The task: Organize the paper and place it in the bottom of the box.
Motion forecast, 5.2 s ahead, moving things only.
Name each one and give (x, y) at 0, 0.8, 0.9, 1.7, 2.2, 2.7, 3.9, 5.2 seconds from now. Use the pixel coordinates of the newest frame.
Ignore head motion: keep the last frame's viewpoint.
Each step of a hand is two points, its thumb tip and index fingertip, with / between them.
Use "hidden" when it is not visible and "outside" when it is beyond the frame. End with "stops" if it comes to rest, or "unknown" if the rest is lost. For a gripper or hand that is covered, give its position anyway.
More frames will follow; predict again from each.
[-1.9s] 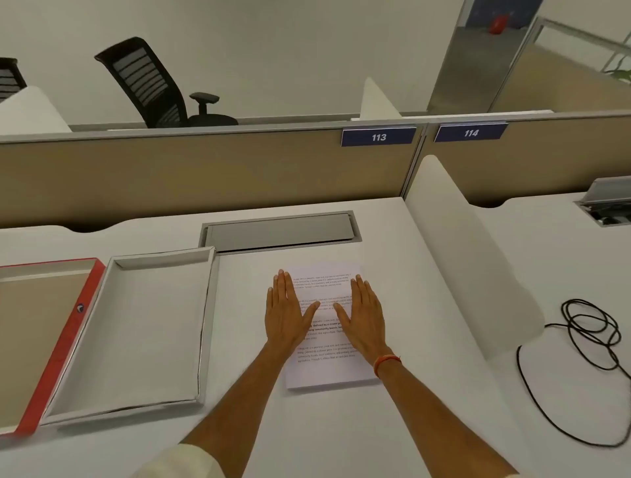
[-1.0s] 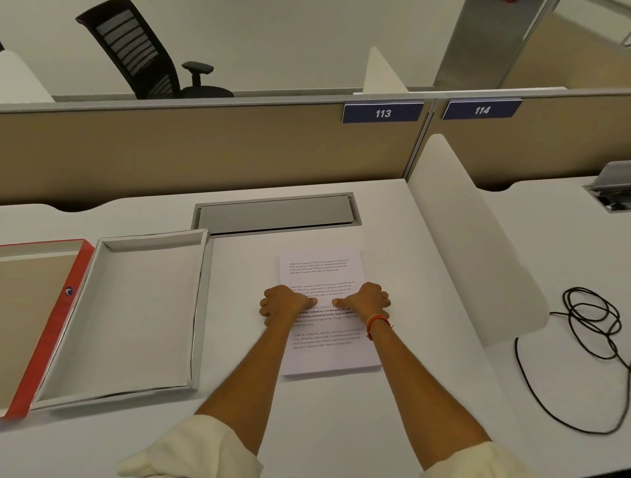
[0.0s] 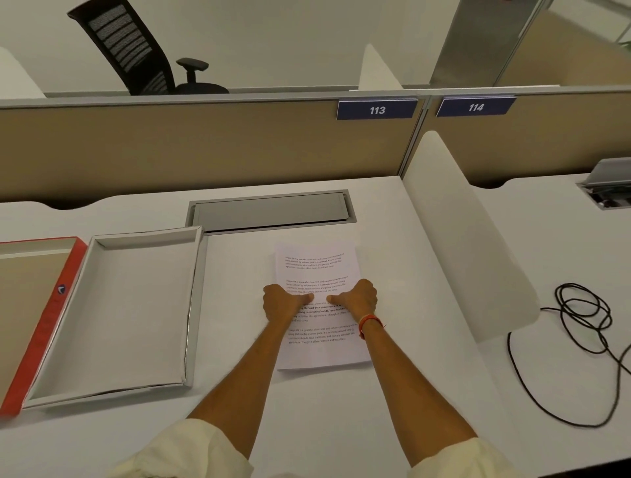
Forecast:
stack of printed paper: (320, 303) (327, 262) (327, 266) (325, 269) (321, 264) (317, 259) (251, 279) (101, 302)
left hand: (313, 296)/(282, 292) (309, 253)/(282, 239) (310, 256)/(284, 240) (314, 264)/(277, 247) (308, 255)/(279, 241) (304, 249)/(275, 234) (238, 268)/(214, 255) (101, 295)/(86, 283)
right hand: (326, 298)/(349, 292) (342, 255)/(370, 243) (342, 258)/(372, 243) (333, 260)/(369, 242) (333, 256)/(362, 247) (331, 252)/(360, 241) (267, 265)/(292, 258) (132, 292)/(157, 283)

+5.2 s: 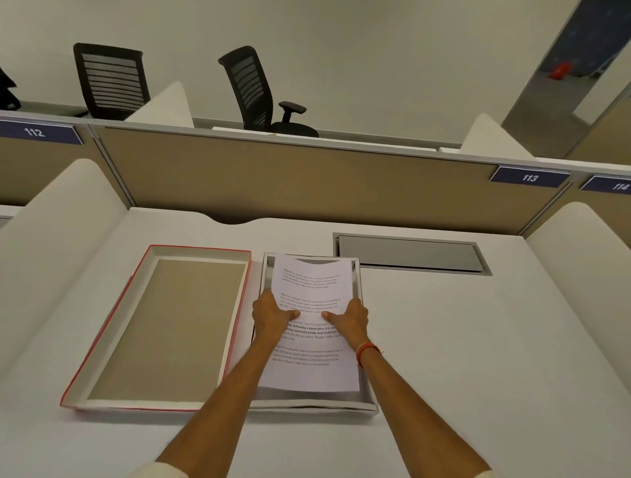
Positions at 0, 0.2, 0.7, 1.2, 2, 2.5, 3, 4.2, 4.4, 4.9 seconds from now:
left hand: (301, 311)/(283, 298) (299, 312)/(282, 299) (299, 315)/(282, 304) (299, 314)/(282, 302) (300, 316)/(280, 306) (300, 317)/(278, 305) (297, 316)/(276, 308) (318, 373)/(316, 371) (318, 378)/(314, 367) (325, 384)/(321, 370)
right hand: (323, 313)/(340, 308) (323, 313)/(339, 309) (325, 316)/(342, 312) (328, 314)/(344, 310) (330, 320)/(346, 307) (331, 325)/(347, 307) (333, 323)/(348, 312) (331, 269)/(326, 258) (327, 269)/(320, 260) (322, 266)/(317, 272)

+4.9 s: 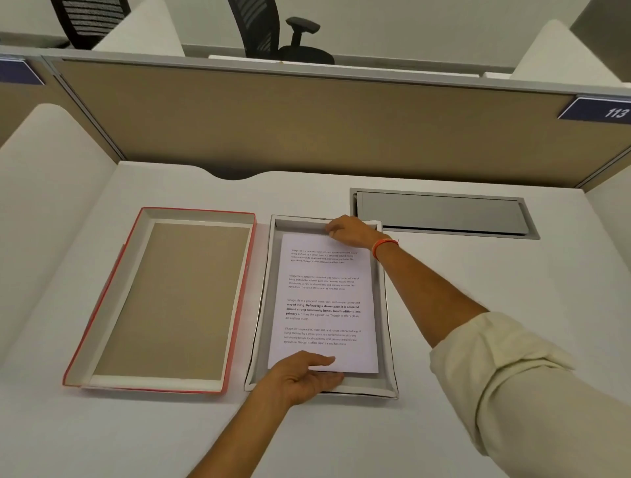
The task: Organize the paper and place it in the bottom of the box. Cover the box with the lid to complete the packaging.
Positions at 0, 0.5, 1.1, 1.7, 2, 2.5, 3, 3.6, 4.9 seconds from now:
red box lid: (174, 297) (174, 297) (174, 297) (174, 297) (174, 297) (175, 303) (157, 296) (178, 297) (310, 284)
left hand: (338, 371)/(334, 353) (336, 376)/(334, 358) (335, 380)/(338, 365) (202, 292)/(199, 278) (109, 303)/(97, 282) (106, 317)/(94, 308) (60, 302)/(69, 293) (112, 281)/(110, 273) (243, 284)/(263, 285)
right hand: (337, 233)/(331, 238) (335, 232)/(329, 236) (335, 232)/(329, 236) (280, 236)/(279, 227) (229, 283)/(244, 260) (233, 315)/(232, 296) (203, 288)/(209, 279) (107, 243)/(113, 245) (386, 249)/(367, 245)

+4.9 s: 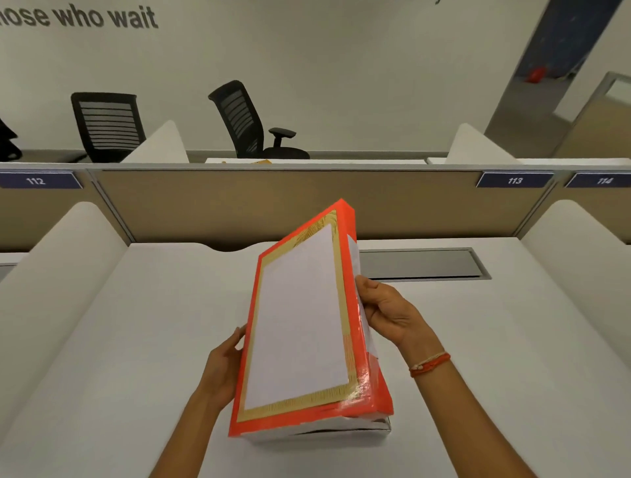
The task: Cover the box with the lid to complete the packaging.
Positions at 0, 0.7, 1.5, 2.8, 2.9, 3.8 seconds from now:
red box lid: (301, 323) (316, 341) (316, 348) stops
left hand: (244, 330)/(261, 332) (259, 336)/(264, 331) (262, 344)/(254, 336) (293, 321)/(277, 299) stops
right hand: (356, 283)/(342, 283) (375, 317)/(375, 314) (372, 326)/(367, 325) (340, 323)/(353, 300) stops

